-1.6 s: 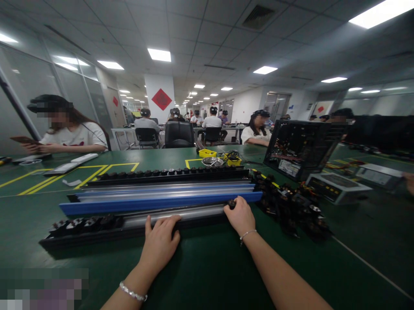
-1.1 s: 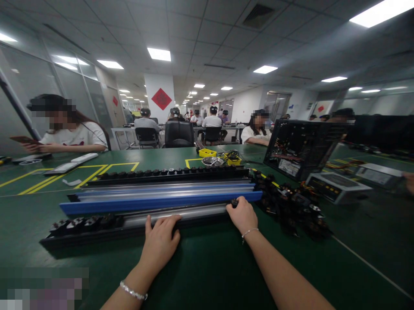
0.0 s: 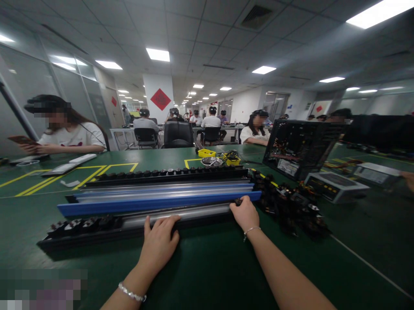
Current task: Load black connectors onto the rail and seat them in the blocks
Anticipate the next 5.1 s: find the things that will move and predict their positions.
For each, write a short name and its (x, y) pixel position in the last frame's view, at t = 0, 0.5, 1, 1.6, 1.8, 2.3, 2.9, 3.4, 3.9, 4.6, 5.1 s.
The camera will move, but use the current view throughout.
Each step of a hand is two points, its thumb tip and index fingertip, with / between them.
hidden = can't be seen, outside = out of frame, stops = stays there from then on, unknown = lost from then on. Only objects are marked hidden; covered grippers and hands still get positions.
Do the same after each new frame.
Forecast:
small black connector: (238, 202) (240, 202) (242, 202) (249, 199) (259, 196) (294, 196) hidden hidden hidden hidden hidden
right hand: (235, 203)/(239, 201) (237, 203)/(241, 201) (239, 203)/(243, 200) (246, 200)/(250, 197) (257, 197)/(261, 192) (288, 197)/(296, 193) (281, 196)/(286, 192) (229, 203)/(226, 194) (230, 206)/(224, 199) stops

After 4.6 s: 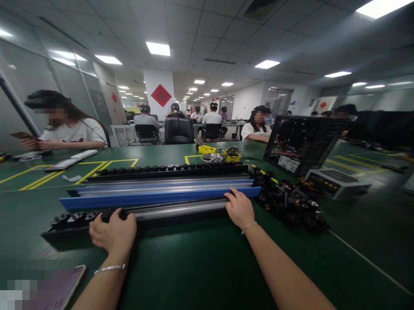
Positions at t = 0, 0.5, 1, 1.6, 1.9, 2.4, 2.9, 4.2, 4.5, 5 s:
black connector with metal top: (110, 214) (112, 214) (113, 214) (115, 214) (120, 213) (124, 213) (131, 211) (136, 211) (137, 211) (142, 211)
left hand: (129, 211)/(121, 209) (131, 211)/(123, 209) (133, 211)/(124, 209) (132, 212)/(127, 209) (135, 211)/(130, 208) (139, 211)/(134, 208) (145, 212)/(139, 208) (152, 213)/(144, 208) (153, 213)/(143, 207) (153, 212)/(149, 207)

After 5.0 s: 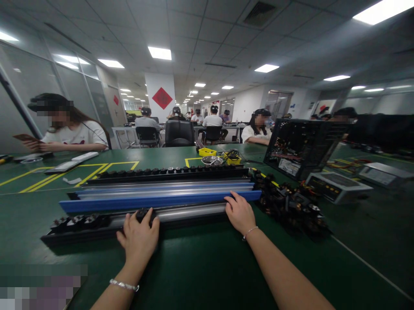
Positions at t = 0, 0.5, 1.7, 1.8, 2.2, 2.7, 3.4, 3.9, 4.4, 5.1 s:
black connector with metal top: (142, 214) (144, 214) (147, 214) (147, 214) (153, 213) (158, 213) (162, 212) (166, 211) (172, 211) (174, 212)
left hand: (153, 216)/(150, 210) (154, 216)/(151, 211) (155, 216)/(156, 212) (155, 216)/(157, 212) (160, 218)/(161, 212) (164, 220)/(165, 212) (168, 221)/(168, 213) (170, 222)/(172, 213) (171, 226)/(175, 213) (172, 224)/(167, 209)

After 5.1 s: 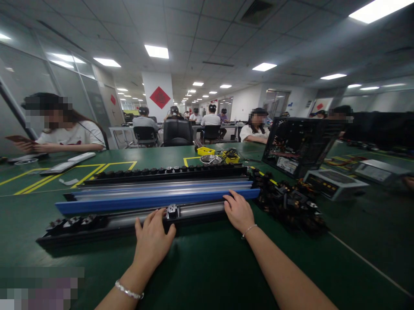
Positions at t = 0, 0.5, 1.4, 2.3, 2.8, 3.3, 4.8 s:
black connector with metal top: (172, 212) (177, 211) (186, 209) (188, 209) (191, 209) (195, 208) (210, 206)
left hand: (170, 224)/(165, 209) (172, 225)/(171, 214) (177, 232)/(182, 214) stops
right hand: (226, 202)/(223, 197) (224, 202)/(221, 196) (200, 227)/(189, 215) (201, 225)/(191, 214) (203, 225)/(194, 214) (206, 222)/(198, 214) (214, 211)/(213, 212)

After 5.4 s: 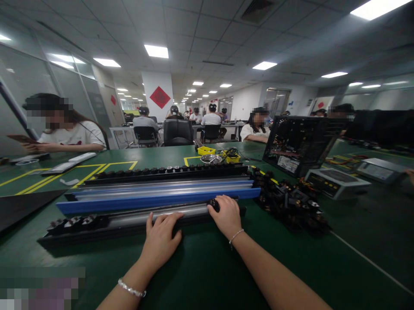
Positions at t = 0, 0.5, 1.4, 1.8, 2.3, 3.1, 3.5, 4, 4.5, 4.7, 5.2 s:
black connector with metal top: (214, 205) (218, 205) (225, 203) (225, 203) (228, 202) (229, 202) (231, 201) (233, 200) (236, 200) (237, 200) (240, 199)
right hand: (210, 206)/(213, 202) (214, 205)/(217, 201) (223, 203)/(224, 201) (223, 203)/(225, 202) (225, 202)/(227, 201) (227, 202)/(228, 201) (228, 202)/(230, 199) (231, 201)/(232, 197) (233, 200)/(235, 197) (234, 200)/(236, 197) (237, 199)/(240, 197)

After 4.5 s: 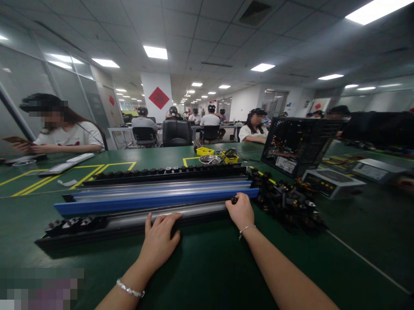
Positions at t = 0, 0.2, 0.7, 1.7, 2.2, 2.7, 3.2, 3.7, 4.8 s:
black connector with metal top: (234, 200) (235, 200) (239, 199) (266, 190) hidden hidden hidden hidden hidden
left hand: (175, 231)/(182, 216) (176, 230)/(182, 215) (176, 230)/(182, 215) (175, 231)/(182, 215) (172, 225)/(176, 213) (127, 214)/(112, 212) (114, 216)/(104, 217) (118, 215)/(109, 217) (117, 217)/(116, 218)
right hand: (232, 201)/(233, 197) (233, 200)/(235, 198) (236, 200)/(238, 197) (266, 194)/(269, 187) (258, 193)/(260, 184) (223, 203)/(220, 198) stops

